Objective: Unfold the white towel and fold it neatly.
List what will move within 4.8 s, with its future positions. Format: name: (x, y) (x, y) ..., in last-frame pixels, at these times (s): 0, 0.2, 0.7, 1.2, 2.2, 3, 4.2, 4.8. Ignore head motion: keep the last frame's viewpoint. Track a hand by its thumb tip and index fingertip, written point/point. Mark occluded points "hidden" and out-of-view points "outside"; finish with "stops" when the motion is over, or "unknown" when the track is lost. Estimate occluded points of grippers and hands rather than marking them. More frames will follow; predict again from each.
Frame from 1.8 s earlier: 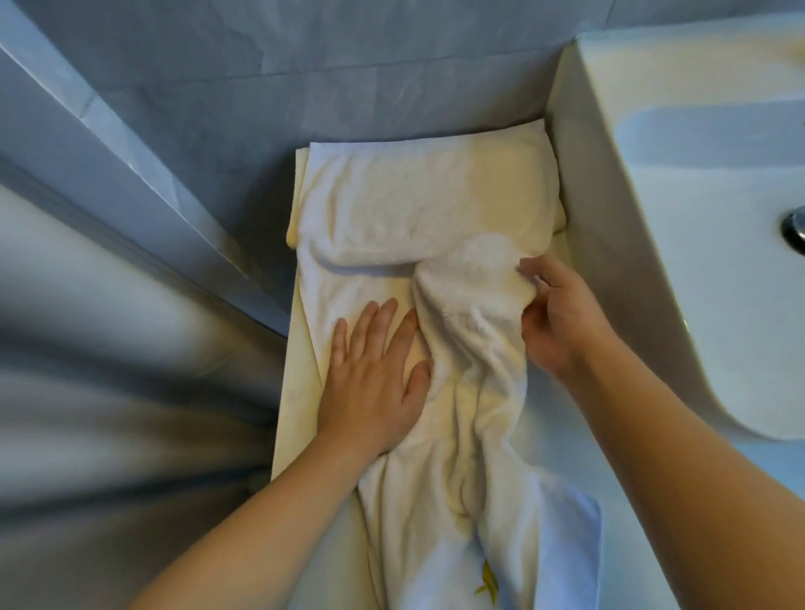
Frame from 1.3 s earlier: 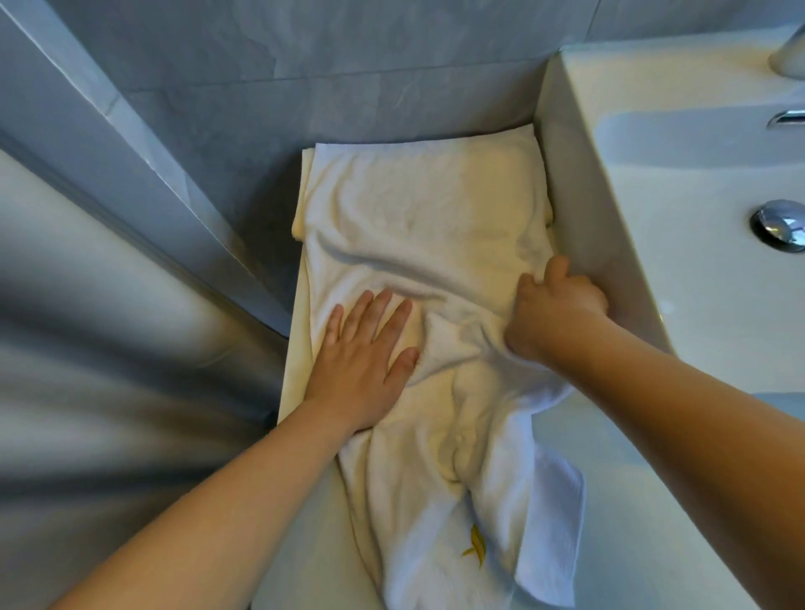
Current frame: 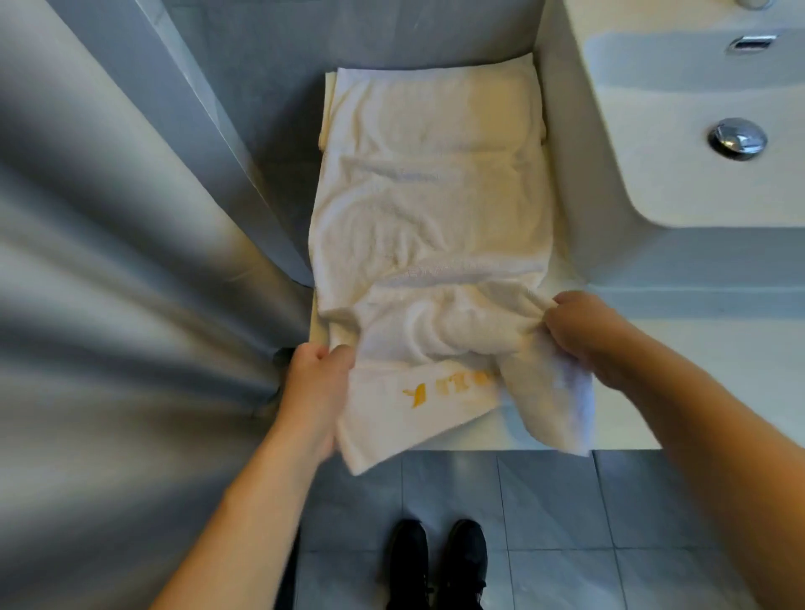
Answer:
white hotel towel with gold logo: (434, 252) (439, 284) (440, 277) (440, 285) (435, 236) (434, 221) (448, 224) (438, 242)
left hand: (353, 357)/(353, 359) (337, 380)/(334, 402) (401, 335)/(378, 287) (408, 215)/(388, 177) (393, 144)/(378, 112) (337, 70)/(326, 57) (410, 199)/(394, 169) (416, 197)/(403, 156)
right hand: (558, 323)/(545, 328) (594, 376)/(600, 357) (508, 315)/(512, 276) (470, 188)/(475, 157) (466, 117)/(473, 95) (461, 117)/(470, 92) (478, 104)/(491, 76) (460, 202)/(463, 168)

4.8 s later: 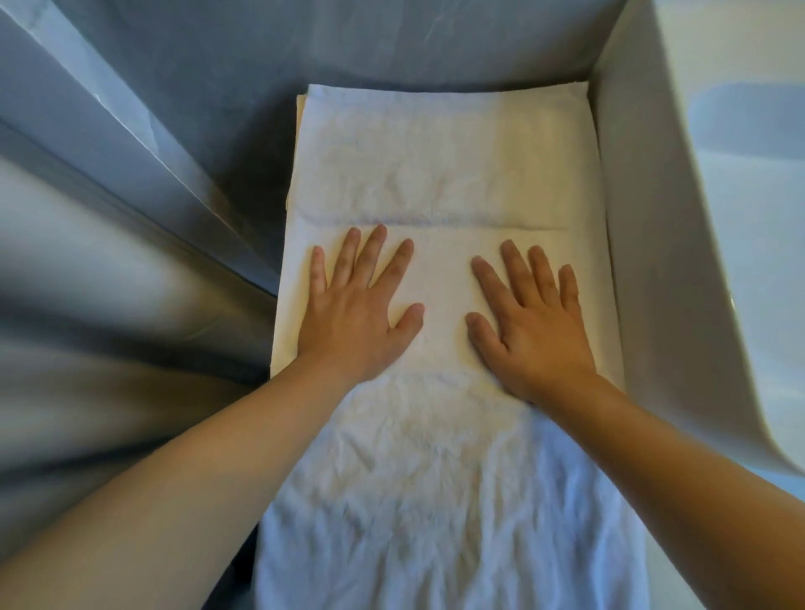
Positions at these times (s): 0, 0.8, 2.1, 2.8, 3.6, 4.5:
white hotel towel with gold logo: (444, 365) (443, 409) (449, 450) (452, 459) (463, 471) (464, 498)
left hand: (417, 301)/(402, 237) (401, 380)/(379, 314) (385, 547)/(310, 477) (391, 560)/(330, 494) outside outside
right hand: (476, 314)/(483, 258) (505, 349)/(516, 285) (538, 596)/(558, 504) outside/(571, 539) outside outside

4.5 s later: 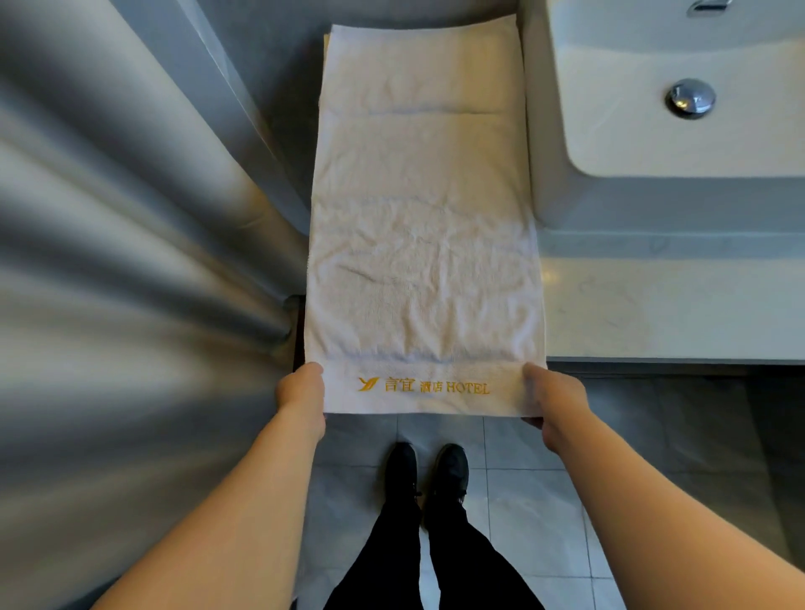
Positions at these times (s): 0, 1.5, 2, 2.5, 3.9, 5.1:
white hotel towel with gold logo: (425, 220) (418, 106) (417, 117) (419, 114) stops
left hand: (320, 370)/(322, 369) (328, 10)/(326, 22) (340, 27)/(340, 44) (336, 23)/(335, 33) (342, 19)/(335, 30) (408, 103)/(400, 74)

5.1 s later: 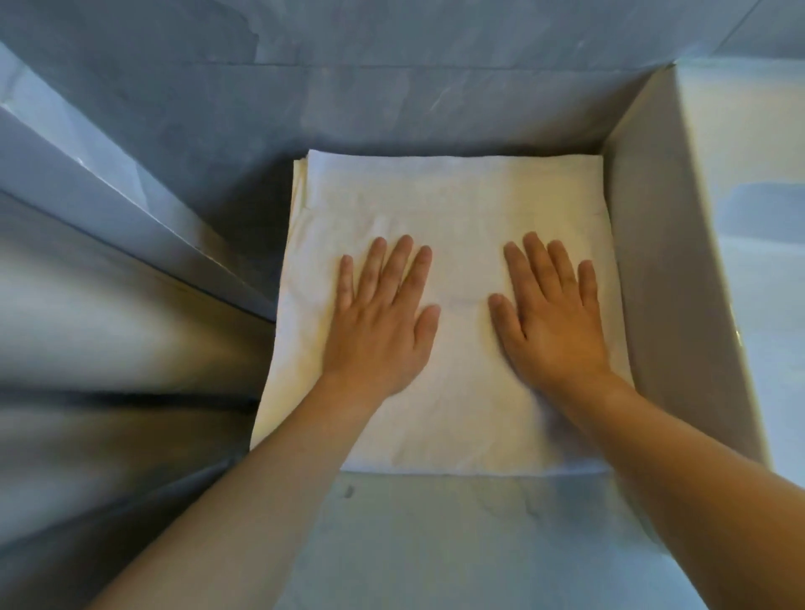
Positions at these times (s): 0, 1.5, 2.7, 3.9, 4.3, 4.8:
white hotel towel with gold logo: (455, 314) (452, 330) (456, 250) (455, 235) (456, 241) (449, 237)
left hand: (431, 304)/(418, 248) (378, 406)/(346, 335) (278, 206)/(297, 205) (394, 193)/(391, 151) (402, 210)/(373, 163) (389, 206)/(348, 157)
right hand: (503, 294)/(514, 243) (531, 390)/(531, 332) (649, 173)/(636, 165) (500, 222)/(513, 171) (505, 219)/(521, 171) (510, 214)/(530, 171)

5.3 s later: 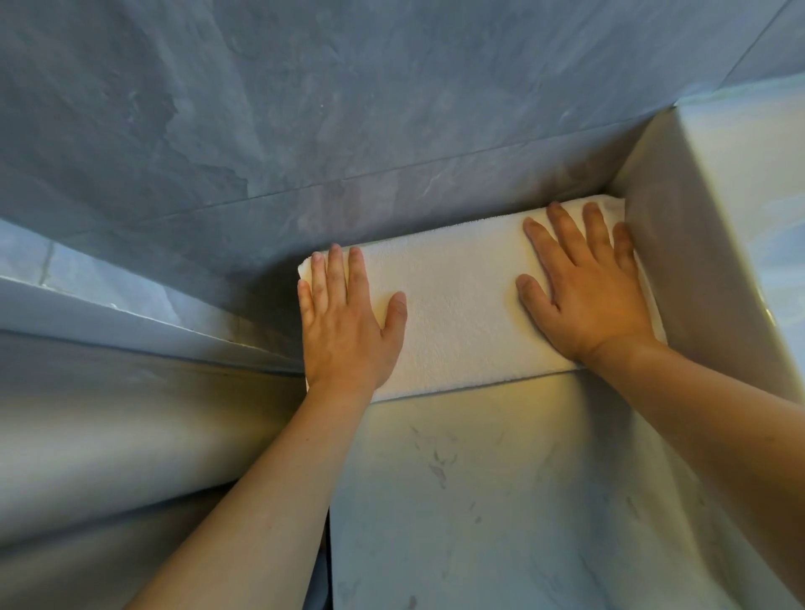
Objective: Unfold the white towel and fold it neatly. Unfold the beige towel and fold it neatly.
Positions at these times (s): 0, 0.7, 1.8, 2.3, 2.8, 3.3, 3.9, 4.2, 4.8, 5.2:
white hotel towel with gold logo: (468, 304) (482, 318) stops
left hand: (395, 292)/(349, 247) (501, 367)/(457, 302) outside outside unknown
right hand: (525, 274)/(536, 223) (607, 343)/(605, 271) outside outside outside unknown

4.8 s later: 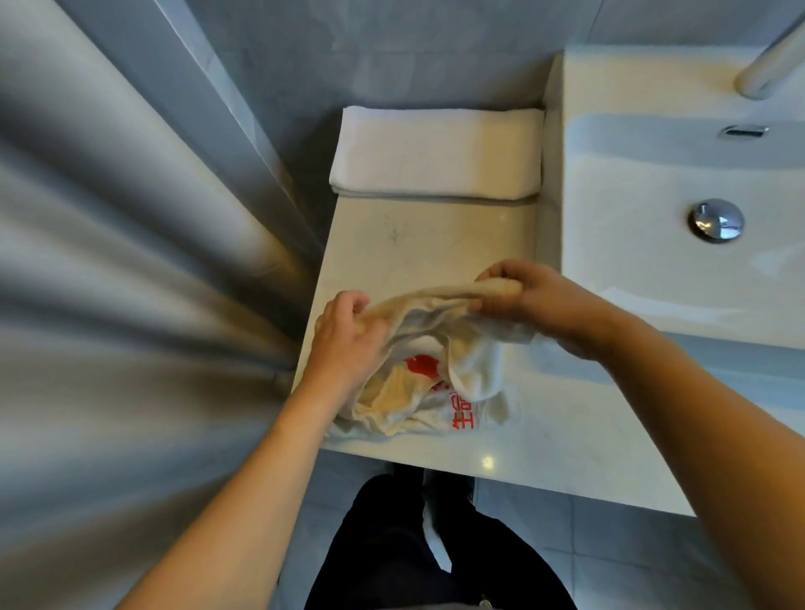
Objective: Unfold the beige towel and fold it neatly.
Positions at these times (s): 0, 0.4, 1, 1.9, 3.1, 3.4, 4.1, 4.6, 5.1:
beige towel with red print: (425, 358) (427, 325) (394, 325) (379, 285) (421, 196) (416, 194) (419, 198) (424, 204) (424, 218)
left hand: (381, 314)/(374, 303) (408, 287)/(404, 266) (345, 246)/(348, 262) (327, 233)/(324, 220) (366, 136)/(362, 104) (362, 214)/(355, 226) (412, 144)/(414, 125) (417, 146)/(415, 122) (419, 145)/(419, 121)
right hand: (467, 306)/(471, 292) (478, 212)/(465, 222) (481, 249)/(506, 231) (476, 231)/(483, 228) (449, 155)/(463, 131) (449, 161)/(463, 136) (448, 162)/(460, 137) (487, 211)/(510, 185) (519, 187)/(530, 173)

